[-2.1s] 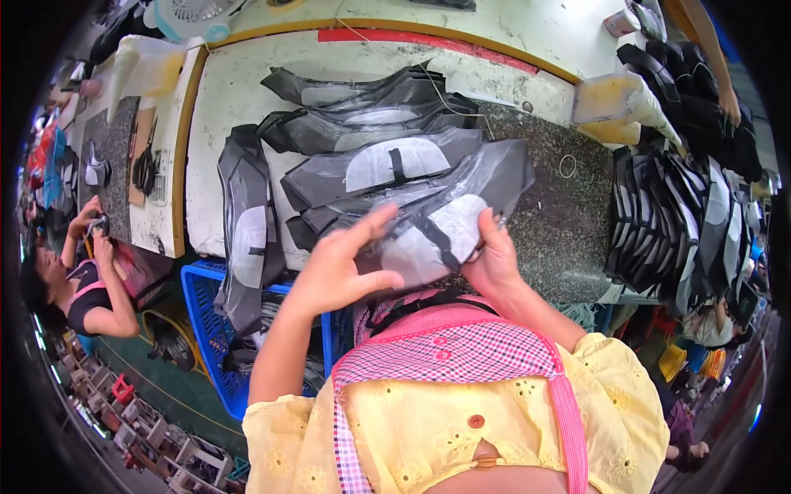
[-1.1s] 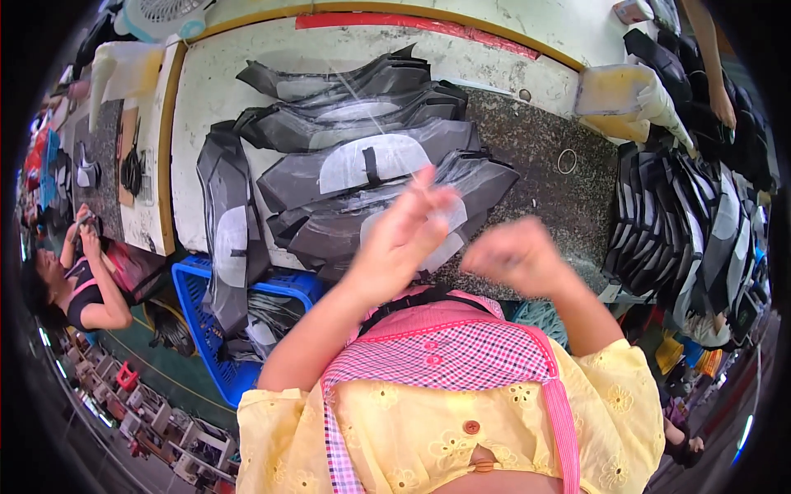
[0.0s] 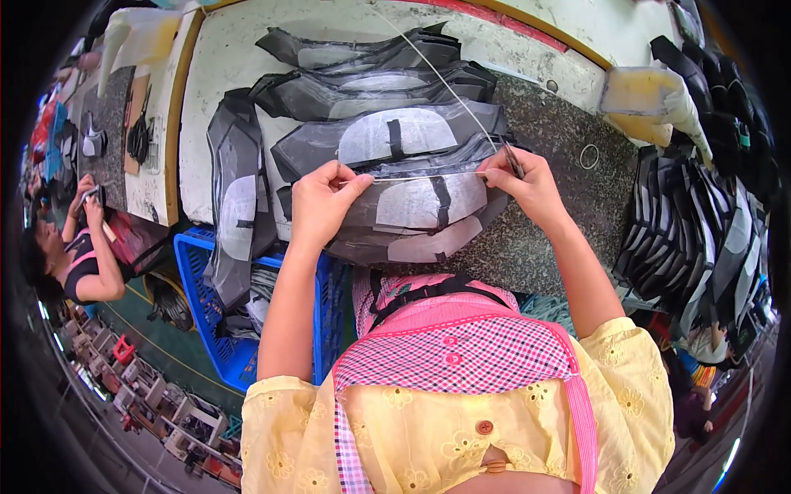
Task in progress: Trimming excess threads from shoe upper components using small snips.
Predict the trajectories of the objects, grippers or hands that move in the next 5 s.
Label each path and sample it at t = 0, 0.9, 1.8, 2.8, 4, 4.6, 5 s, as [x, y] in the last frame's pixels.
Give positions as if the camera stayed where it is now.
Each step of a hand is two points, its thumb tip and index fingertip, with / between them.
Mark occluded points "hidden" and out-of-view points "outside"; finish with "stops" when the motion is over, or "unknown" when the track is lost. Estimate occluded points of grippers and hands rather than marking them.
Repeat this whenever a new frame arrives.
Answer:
small metal thread snips: [513, 162] [501, 163] [509, 170] [482, 153] [509, 151] [466, 138] [504, 101]
thin white cord: [463, 106] [490, 90] [450, 105] [456, 92] [470, 90] [440, 73] [442, 67]
gray shoe upper with long black strap: [426, 200] [426, 200] [426, 200] [426, 200] [426, 200] [447, 223] [167, 215]
left hand: [367, 179]/[355, 185] [454, 191]/[462, 168] [357, 185]/[346, 191] [453, 196]/[455, 169] [462, 174]/[454, 163] [461, 223]/[463, 219] [150, 201]/[151, 197]
right hand: [487, 174]/[489, 176] [497, 165]/[506, 159] [484, 171]/[493, 176] [473, 161]/[488, 151] [514, 151]/[515, 151] [464, 159]/[473, 143] [487, 107]/[494, 90]

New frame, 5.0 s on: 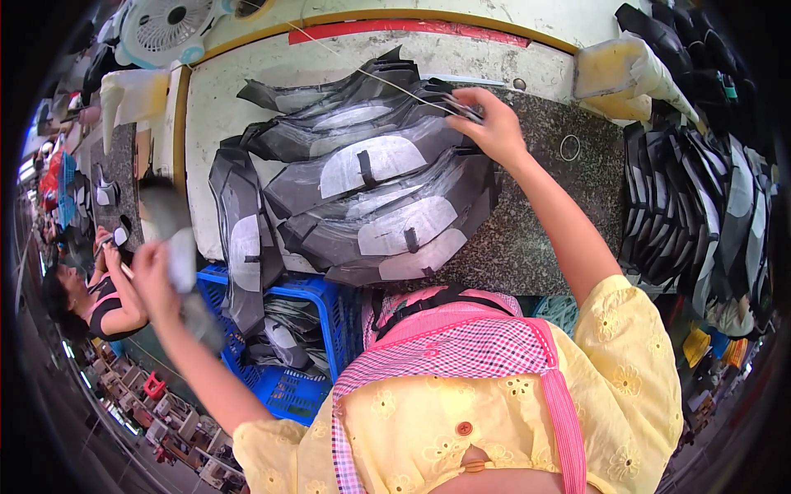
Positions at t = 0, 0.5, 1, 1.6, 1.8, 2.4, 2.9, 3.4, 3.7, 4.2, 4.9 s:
small metal thread snips: [465, 110] [496, 113] [475, 181] [470, 267] [482, 203] [472, 173] [468, 166] [457, 155] [492, 128] [472, 164] [505, 157]
thin white cord: [402, 90] [410, 91] [370, 92] [392, 164] [414, 132] [413, 123] [421, 112] [416, 110] [427, 117] [431, 115] [416, 110]
gray shoe upper with long black strap: [180, 259] [224, 249] stops
left hand: [163, 249]/[163, 246] [383, 161]/[377, 149] [394, 106]/[419, 114] [356, 268]/[359, 272] [346, 236]/[345, 239] [339, 216]/[328, 216] [443, 210]/[440, 184] [439, 208]/[436, 184] [438, 204]/[432, 187] [440, 203]/[434, 187] [379, 240]/[365, 206]
right hand: [448, 120]/[455, 101] [476, 120]/[482, 121] [466, 192]/[466, 183] [454, 269]/[452, 264] [464, 212]/[473, 208] [462, 178]/[469, 173] [468, 168]/[470, 162] [452, 162]/[467, 155] [476, 137]/[494, 130] [471, 174]/[482, 160] [502, 166]/[512, 157]

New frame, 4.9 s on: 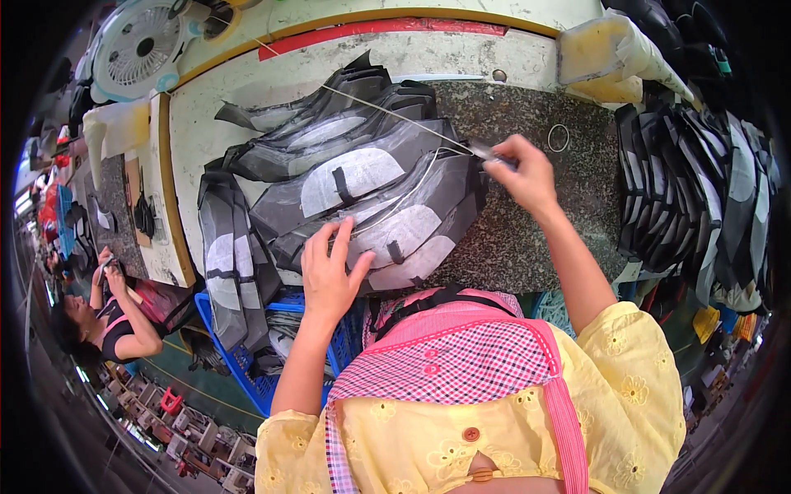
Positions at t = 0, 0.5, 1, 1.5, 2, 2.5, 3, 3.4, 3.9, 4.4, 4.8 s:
small metal thread snips: [491, 156] [456, 165] [373, 196] [398, 198] [416, 201] [438, 206] [465, 212] [473, 165] [437, 119] [422, 127] [420, 132]
thin white cord: [405, 120] [405, 120] [405, 120] [405, 120] [354, 105] [326, 186] [376, 156] [392, 129] [381, 104] [381, 102] [373, 105]
gray shoe upper with short black tab: [395, 235] [395, 235] [402, 256] [253, 350] [219, 271] stops
left hand: [367, 252]/[349, 220] [353, 247]/[334, 228] [383, 289]/[367, 294] [182, 436]/[168, 437] [195, 289]/[180, 289] [410, 241]/[421, 243] [345, 278]/[354, 280] [312, 229]/[316, 230] [298, 196]/[295, 203] [296, 200]/[277, 211] [396, 178]/[385, 158]
right hand: [488, 165]/[499, 154] [452, 175]/[462, 163] [378, 220]/[382, 188] [401, 223]/[407, 189] [401, 123]/[414, 119] [464, 222]/[458, 212] [442, 231]/[454, 224] [444, 179]/[453, 177] [421, 132]/[436, 130] [414, 139]/[430, 134] [410, 142]/[426, 135]

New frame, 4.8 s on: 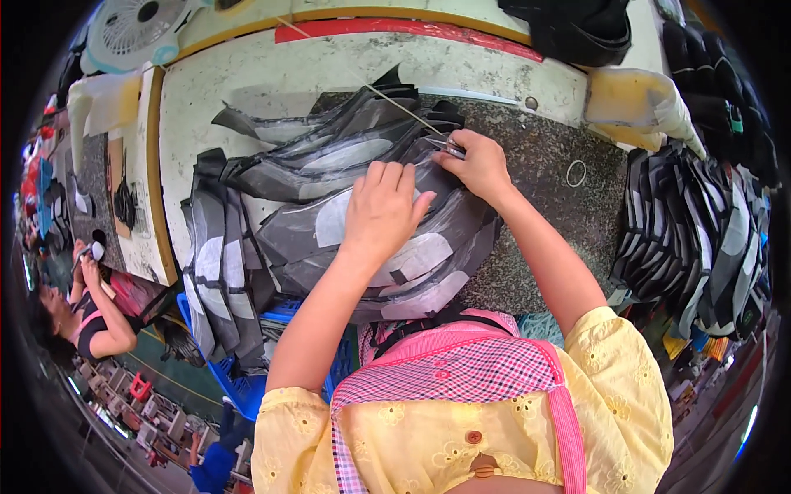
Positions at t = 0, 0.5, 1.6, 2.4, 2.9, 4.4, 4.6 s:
small metal thread snips: [447, 147] [483, 116] [460, 159] [507, 150] [480, 219] [462, 183] [463, 177]
thin white cord: [405, 111] [427, 118] [424, 120] [433, 127] stops
gray shoe upper with long black strap: [334, 220] [334, 220] [334, 220] [334, 220] [342, 220] [179, 278] [96, 368]
left hand: [425, 197]/[415, 174] [420, 192]/[409, 174] [419, 190]/[410, 174] [408, 203]/[410, 181] [407, 218]/[416, 192] [98, 323]/[91, 294] unknown
right hand: [436, 156]/[452, 151] [460, 125]/[474, 114] [459, 167]/[465, 153] [488, 155]/[495, 143] [471, 232]/[479, 223] [443, 195]/[453, 167] [445, 191]/[456, 165]

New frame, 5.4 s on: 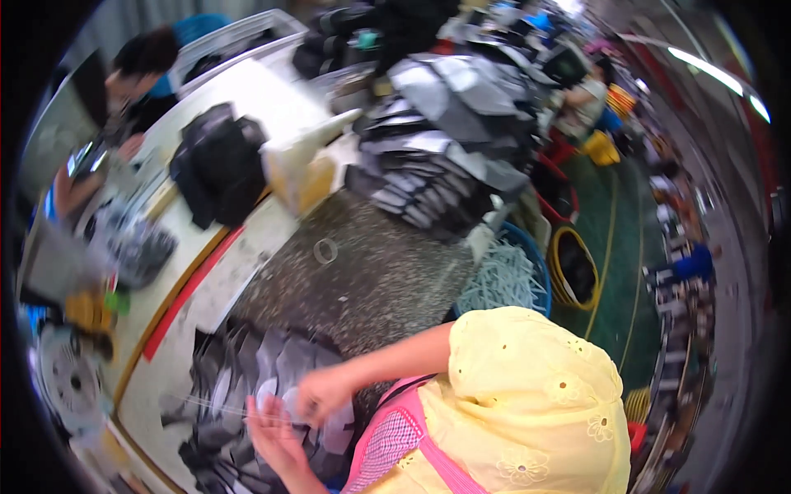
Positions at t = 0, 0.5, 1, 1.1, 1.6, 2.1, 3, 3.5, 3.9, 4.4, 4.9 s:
small metal thread snips: hidden hidden [329, 372] [324, 371] [306, 341] [301, 334] [273, 329] [302, 340] [299, 319] [310, 354] [332, 388]
thin white cord: [225, 410] [223, 382] [264, 364] [263, 369] [255, 356] [250, 363] [248, 368] [250, 367] [252, 365] [252, 365] [236, 360]
gray shoe upper with short black tab: [300, 412] [300, 412] [300, 412] [300, 412] [300, 412] [300, 412] [300, 412] [300, 412] [293, 431] hidden outside
gray shoe upper with white patch: [262, 412] [262, 412] [262, 412] [262, 412] [262, 412] [262, 412] [262, 412] [262, 412] [262, 412] [273, 429] [258, 424]
left hand: [246, 417]/[250, 398] [359, 396]/[360, 402] [318, 443]/[319, 442] [306, 450]/[307, 449] [268, 439]/[271, 443] [254, 442]/[248, 443] [307, 384]/[287, 374] [301, 381]/[284, 375] [303, 381]/[292, 379] unknown
right hand: [320, 422]/[317, 416] [313, 423]/[309, 409] [330, 388]/[326, 382] [327, 387]/[324, 382] [304, 356]/[306, 353] [298, 353]/[302, 347] [278, 335]/[270, 324] [306, 346]/[303, 336] [299, 324]/[300, 319] [311, 367]/[305, 349] [276, 363]/[281, 362]

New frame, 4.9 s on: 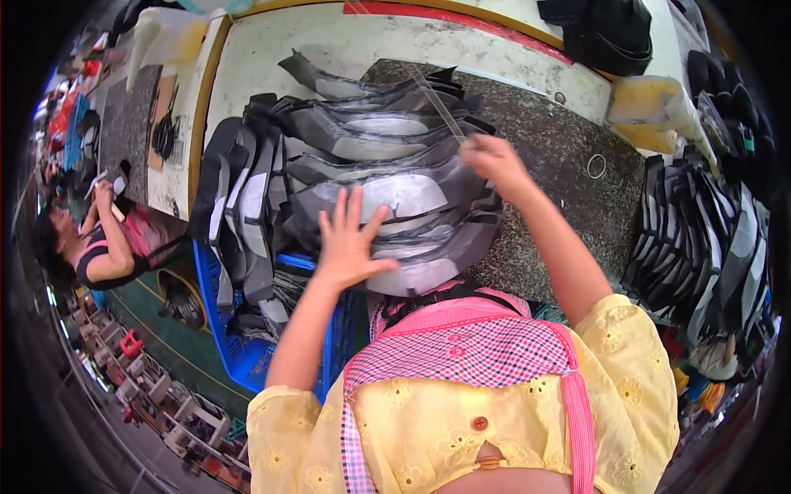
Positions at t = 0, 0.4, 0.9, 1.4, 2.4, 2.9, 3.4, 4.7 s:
small metal thread snips: [477, 233] [466, 282] [500, 166] [502, 142] [470, 135] [500, 148] [540, 132] [500, 173]
thin white cord: [442, 109] [389, 141] [454, 112] [466, 100] [485, 92] [493, 99] [493, 95] [462, 73]
gray shoe upper with white patch: [398, 198] [398, 198] [398, 198] [398, 198] [398, 198] [398, 198] [398, 198] [405, 169]
left hand: [398, 268]/[386, 208] [434, 234]/[411, 180] [371, 207]/[383, 222] [360, 178]/[354, 193] [454, 181]/[449, 161] [458, 172]/[449, 154] [466, 180]/[455, 154] [478, 150]/[493, 136]
right hand: [464, 156]/[466, 161] [455, 293]/[452, 285] [469, 184]/[468, 182] [481, 153]/[485, 155] [472, 142]/[476, 132] [500, 157]/[511, 145] [522, 135]/[529, 130] [487, 179]/[500, 164]

